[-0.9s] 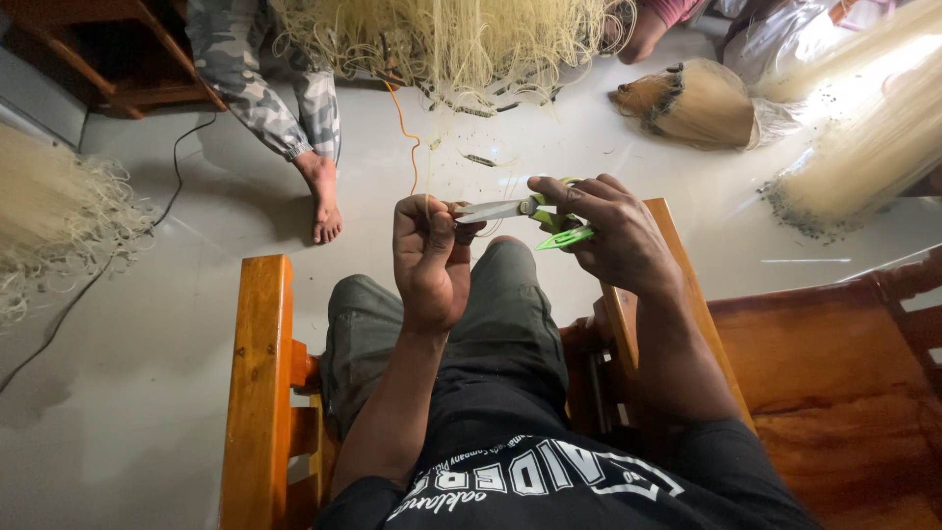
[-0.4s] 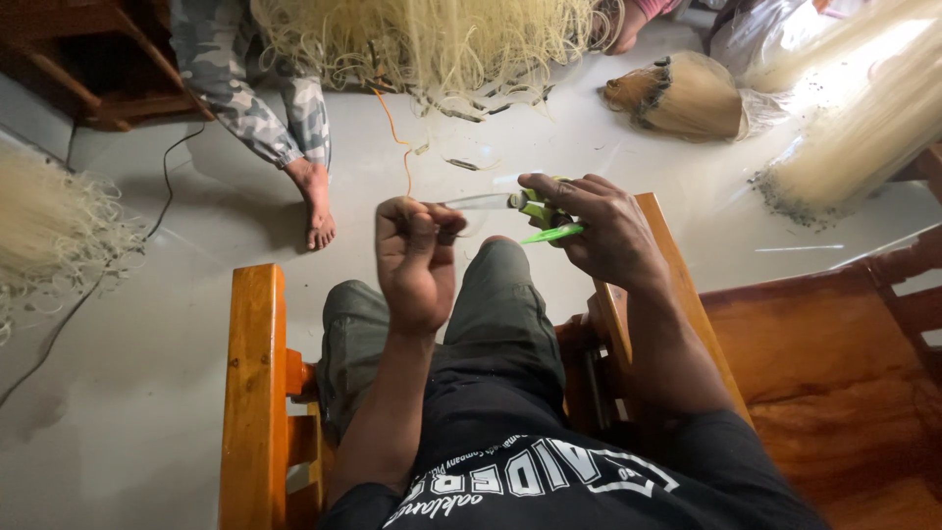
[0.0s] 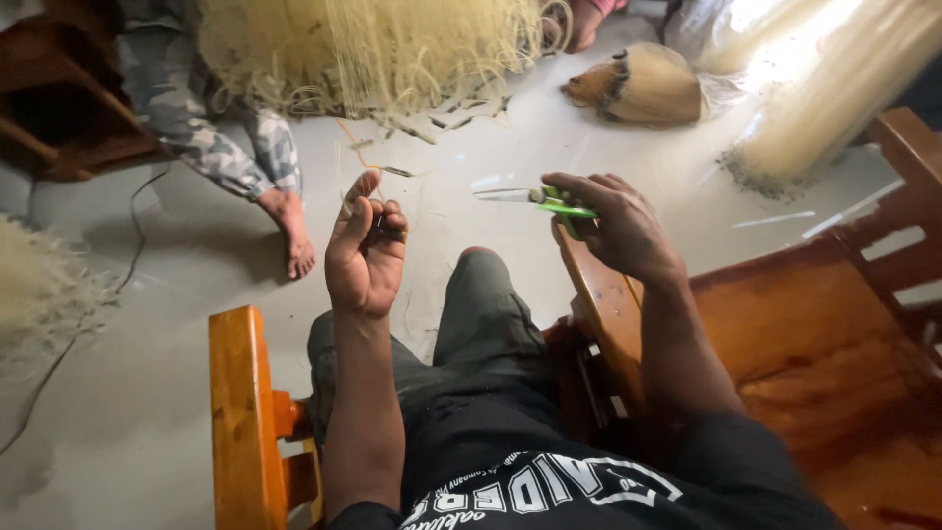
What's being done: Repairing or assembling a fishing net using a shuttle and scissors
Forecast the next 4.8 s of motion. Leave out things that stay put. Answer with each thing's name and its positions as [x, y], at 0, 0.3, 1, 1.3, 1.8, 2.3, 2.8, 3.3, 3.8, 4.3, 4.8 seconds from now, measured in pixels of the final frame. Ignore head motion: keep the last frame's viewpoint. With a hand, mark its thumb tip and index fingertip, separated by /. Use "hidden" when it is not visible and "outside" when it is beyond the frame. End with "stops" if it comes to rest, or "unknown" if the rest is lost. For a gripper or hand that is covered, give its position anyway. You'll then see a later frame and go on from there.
green-handled scissors: [537, 196] [602, 217] [596, 242] [626, 243] stops
green netting shuttle: [570, 211] [619, 220] [622, 228] [627, 231] [570, 179] [486, 251] [659, 179] [717, 179] [789, 181] [819, 180] [861, 172]
fishing net edge line with sinkers: [381, 215] [367, 221] [365, 226] [378, 225] [431, 239] [450, 248] [431, 250] [425, 245] [413, 240] stops
left hand: [362, 201]/[365, 186] [336, 201]/[341, 194] [337, 219]/[344, 211] [370, 223]/[365, 214] [439, 242]/[430, 230] [518, 320]/[462, 238] [484, 271]/[443, 245] [474, 260]/[431, 240] [461, 256]/[415, 236] [458, 254]/[412, 236] [458, 258]/[420, 241]
right hand: [566, 219]/[548, 181] [628, 247]/[618, 215] [635, 261]/[628, 246] [637, 258]/[627, 225] [564, 205]/[546, 197] [491, 276]/[468, 248] [665, 185]/[630, 147] [733, 190]/[685, 164] [798, 193]/[745, 176] [826, 195]/[767, 177] [867, 189]/[812, 176]

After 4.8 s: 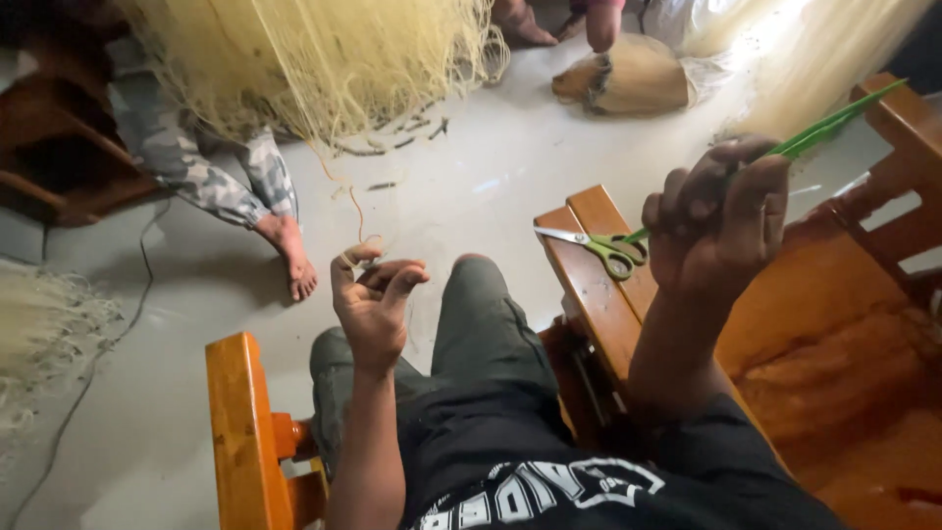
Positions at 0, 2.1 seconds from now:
green netting shuttle: [768, 158] [725, 159]
fishing net edge line with sinkers: [365, 261] [336, 274]
left hand: [416, 273]/[379, 260] [394, 279]/[351, 266]
right hand: [774, 173]/[726, 165] [759, 208]/[745, 172]

